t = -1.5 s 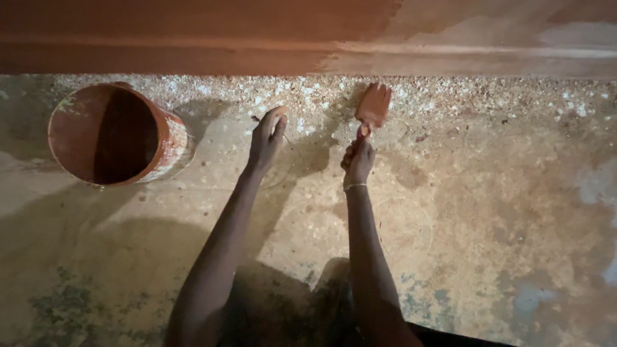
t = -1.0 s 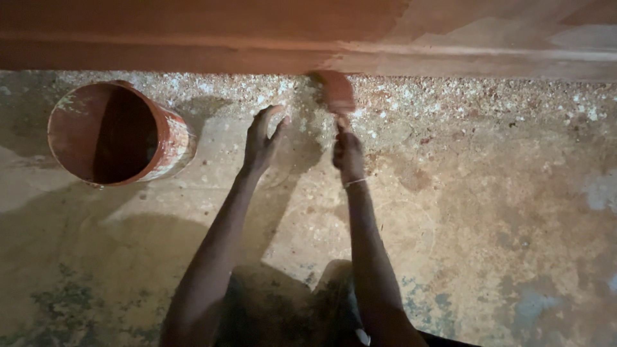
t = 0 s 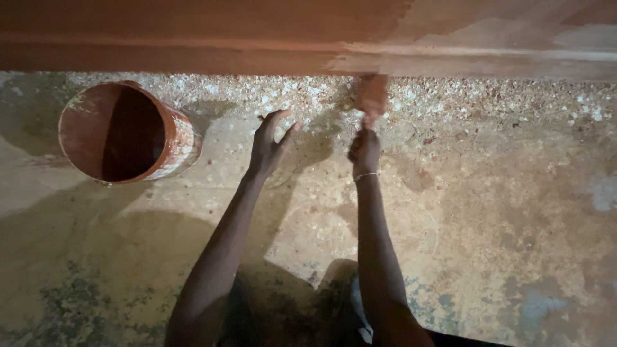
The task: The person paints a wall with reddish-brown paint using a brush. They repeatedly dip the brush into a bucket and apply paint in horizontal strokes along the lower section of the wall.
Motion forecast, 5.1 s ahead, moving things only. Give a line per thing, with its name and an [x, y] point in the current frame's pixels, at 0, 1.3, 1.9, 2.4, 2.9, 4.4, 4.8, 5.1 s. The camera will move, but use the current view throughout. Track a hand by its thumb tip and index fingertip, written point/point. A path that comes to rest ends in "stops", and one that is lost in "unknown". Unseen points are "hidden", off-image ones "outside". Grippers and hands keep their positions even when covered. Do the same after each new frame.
paintbrush with red handle: [370, 110] [385, 117] [380, 114] [341, 109] [293, 116] [377, 106] [292, 114] [386, 117]
left hand: [297, 126]/[288, 112] [298, 126]/[292, 115] [297, 126]/[293, 115] [296, 125]/[293, 112] [292, 121]/[287, 109] [278, 114]/[276, 125] stops
right hand: [364, 124]/[361, 137] [374, 133]/[371, 141] [369, 134]/[372, 141] [342, 135]/[346, 135] [311, 144]/[317, 139] [362, 133]/[366, 132] [312, 141]/[319, 133] [370, 138]/[375, 138]

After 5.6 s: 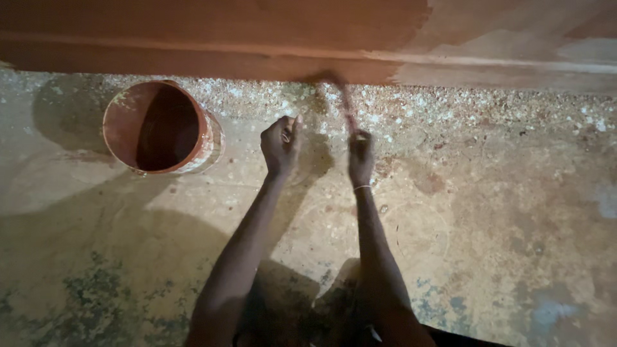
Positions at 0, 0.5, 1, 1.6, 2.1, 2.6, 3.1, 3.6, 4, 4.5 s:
paintbrush with red handle: [348, 110] [276, 111] [336, 111] [375, 112] [388, 107] [341, 104] [336, 106] [384, 104] [386, 104] [278, 107]
left hand: [299, 118]/[297, 131] [280, 115]/[282, 123] [273, 111]/[271, 129] [272, 109]/[274, 126] [288, 111]/[289, 126] [308, 112]/[302, 131] [318, 118]/[312, 133] [323, 121]/[316, 136] [317, 120]/[312, 134] [290, 115]/[292, 127]
right hand: [350, 141]/[356, 136] [297, 144]/[302, 134] [329, 140]/[336, 135] [356, 139]/[364, 134] [374, 138]/[382, 133] [354, 138]/[358, 129] [351, 140]/[356, 131] [376, 136]/[382, 131] [376, 135]/[384, 129] [301, 139]/[304, 128]

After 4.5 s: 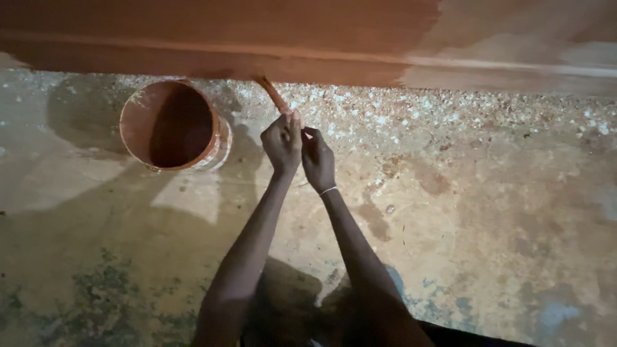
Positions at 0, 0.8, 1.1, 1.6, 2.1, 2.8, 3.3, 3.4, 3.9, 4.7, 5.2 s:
paintbrush with red handle: [283, 108] [314, 93] [421, 101] [397, 89] [338, 89] [306, 93] [289, 89] [270, 93] [327, 86] [294, 104] [320, 104]
left hand: [297, 117]/[298, 129] [297, 124]/[295, 133] [304, 123]/[298, 136] [317, 123]/[312, 140] [322, 121]/[315, 137] [287, 127]/[288, 134] [291, 124]/[290, 130] [294, 125]/[292, 126] [301, 128]/[298, 136] [278, 123]/[279, 129] [223, 81]/[221, 80]
right hand: [306, 141]/[309, 129] [332, 129]/[336, 118] [401, 130]/[410, 126] [388, 123]/[395, 116] [357, 129]/[362, 117] [320, 134]/[326, 123] [307, 131]/[311, 121] [296, 134]/[301, 121] [334, 129]/[341, 117] [314, 140]/[321, 130] [311, 135]/[318, 129]

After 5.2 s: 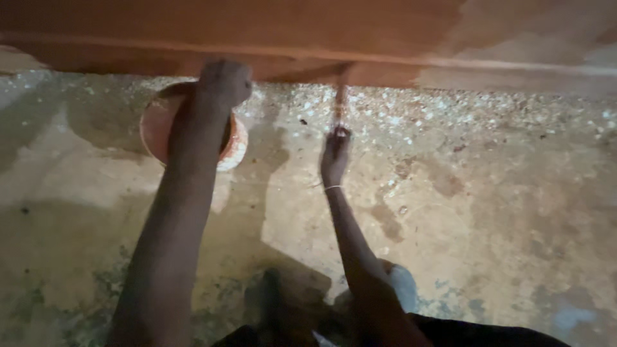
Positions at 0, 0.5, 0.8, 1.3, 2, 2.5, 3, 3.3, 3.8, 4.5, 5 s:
paintbrush with red handle: [339, 106] [386, 115] [263, 116] [350, 117] [400, 115] [438, 112] [383, 110] [445, 117] [386, 97] [321, 90] [316, 85]
left hand: [247, 84]/[245, 83] [242, 65]/[243, 64] [236, 68]/[243, 71] [237, 64]/[236, 61] [283, 84]/[285, 70] [279, 90]/[281, 82] [286, 90]/[288, 84] [292, 101]/[288, 90] [272, 99]/[272, 81] [241, 90]/[241, 84] [244, 87]/[244, 81]
right hand: [330, 136]/[337, 131] [364, 143]/[373, 138] [287, 152]/[291, 138] [346, 145]/[353, 139] [386, 139]/[392, 134] [423, 142]/[431, 135] [388, 147]/[394, 136] [421, 143]/[430, 136] [385, 137]/[392, 126] [331, 129]/[336, 116] [319, 124]/[327, 111]

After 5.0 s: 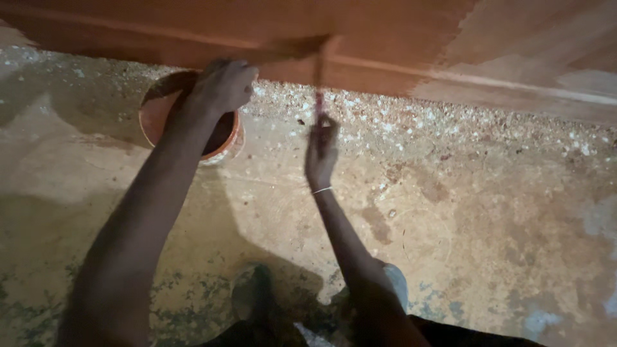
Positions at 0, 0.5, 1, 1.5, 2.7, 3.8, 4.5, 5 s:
paintbrush with red handle: [319, 90] [423, 103] [322, 107] [344, 112] [312, 107] [405, 126] [436, 144] [421, 136]
left hand: [247, 84]/[247, 78] [247, 86]/[247, 83] [256, 88]/[257, 76] [239, 82]/[240, 69] [233, 67]/[228, 62] [269, 71]/[260, 60] [311, 92]/[307, 86] [316, 91]/[312, 88]
right hand: [319, 127]/[327, 116] [407, 140]/[417, 133] [337, 150]/[344, 138] [333, 141]/[341, 134] [314, 140]/[320, 131] [386, 151]/[396, 146] [414, 164]/[420, 160] [411, 158]/[416, 153]

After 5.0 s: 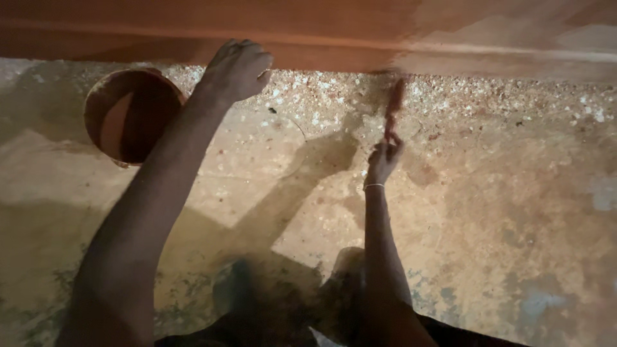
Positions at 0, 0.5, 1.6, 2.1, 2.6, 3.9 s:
paintbrush with red handle: [391, 114] [280, 92] [167, 106] [202, 68] [219, 40] [230, 80]
left hand: [263, 72]/[260, 68] [141, 34]/[136, 38] [101, 37]/[91, 32] [104, 40]/[105, 46] [111, 39]/[110, 59] [115, 50]/[108, 52]
right hand: [382, 139]/[388, 132] [293, 148]/[295, 139] [170, 102]/[184, 91] [219, 62]/[230, 42] [249, 22]/[251, 15] [268, 77]/[264, 64]

